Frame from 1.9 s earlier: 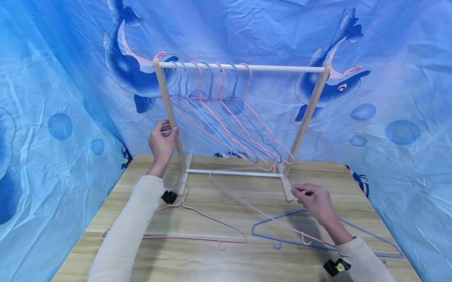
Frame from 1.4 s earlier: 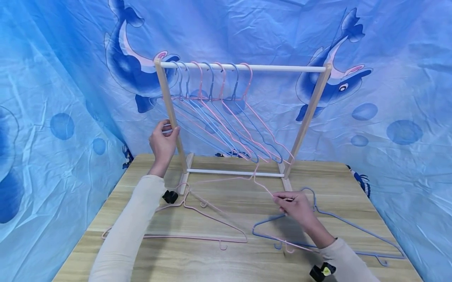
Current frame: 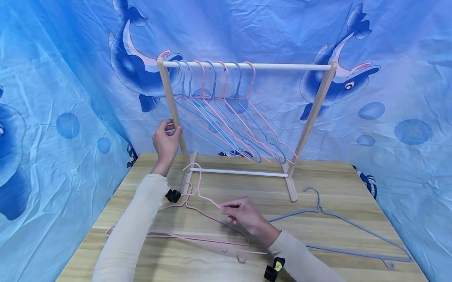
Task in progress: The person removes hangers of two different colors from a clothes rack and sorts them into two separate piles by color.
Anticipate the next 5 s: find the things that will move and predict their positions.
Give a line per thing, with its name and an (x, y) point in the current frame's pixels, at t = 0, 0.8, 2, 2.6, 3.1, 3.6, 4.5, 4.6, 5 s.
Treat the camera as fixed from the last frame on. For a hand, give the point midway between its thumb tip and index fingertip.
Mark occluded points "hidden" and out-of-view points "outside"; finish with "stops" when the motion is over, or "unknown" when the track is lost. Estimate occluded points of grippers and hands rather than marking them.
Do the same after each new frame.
pink wire hanger: (196, 215) (188, 215) (184, 218) stops
right hand: (215, 211) (205, 209) (198, 213) (200, 211) (213, 204) (242, 193) (274, 124) (271, 119) (259, 112)

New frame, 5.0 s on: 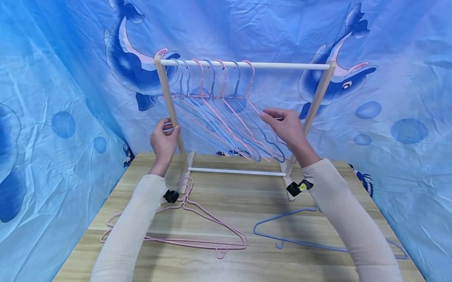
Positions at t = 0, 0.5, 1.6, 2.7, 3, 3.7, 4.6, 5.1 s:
pink wire hanger: (249, 118) (250, 118) (267, 111) (302, 139) (305, 151) (303, 171) (280, 202) (259, 212)
right hand: (259, 112) (255, 112) (277, 106) (314, 134) (318, 144) (317, 167) (296, 198) (273, 206)

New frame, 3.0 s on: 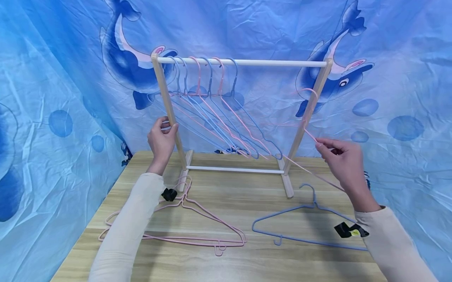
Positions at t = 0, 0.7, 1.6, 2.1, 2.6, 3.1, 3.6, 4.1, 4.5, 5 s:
pink wire hanger: (302, 149) (301, 168) (278, 200) (257, 210) (224, 214) (194, 215) (186, 215) stops
right hand: (315, 142) (314, 164) (294, 195) (271, 204) (237, 206) (206, 207) (197, 209) stops

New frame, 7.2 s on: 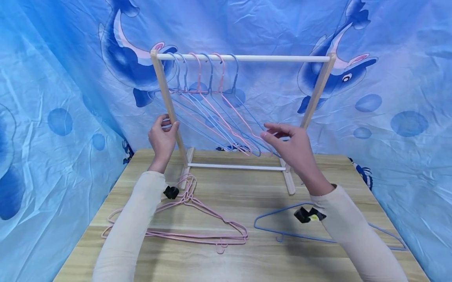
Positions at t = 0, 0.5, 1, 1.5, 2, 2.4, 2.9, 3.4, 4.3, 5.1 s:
blue wire hanger: (237, 112) (237, 112) (237, 112) (239, 111) (249, 105) (266, 112) (285, 130) (300, 150) (327, 170) (327, 196)
right hand: (259, 129) (252, 110) (244, 111) (248, 109) (260, 102) (280, 110) (301, 131) (319, 150) (349, 169) (350, 194)

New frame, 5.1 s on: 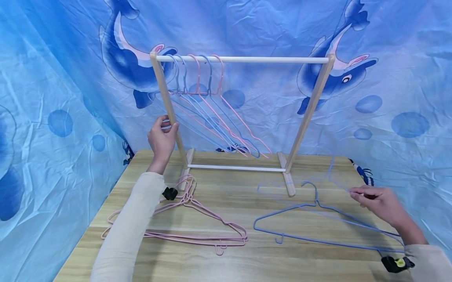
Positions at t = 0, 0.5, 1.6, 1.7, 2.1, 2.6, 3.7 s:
blue wire hanger: (327, 197) (322, 218) (321, 221) stops
right hand: (350, 195) (346, 210) (341, 218) (340, 218) (338, 219) (331, 192) (267, 118)

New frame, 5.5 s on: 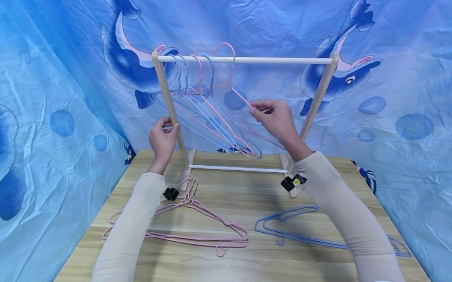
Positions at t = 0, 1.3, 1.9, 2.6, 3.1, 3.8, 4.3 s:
pink wire hanger: (233, 108) (267, 128) (270, 147) (270, 174) (253, 192) (215, 204) (195, 213)
right hand: (246, 107) (285, 130) (288, 149) (291, 176) (273, 192) (232, 202) (211, 210)

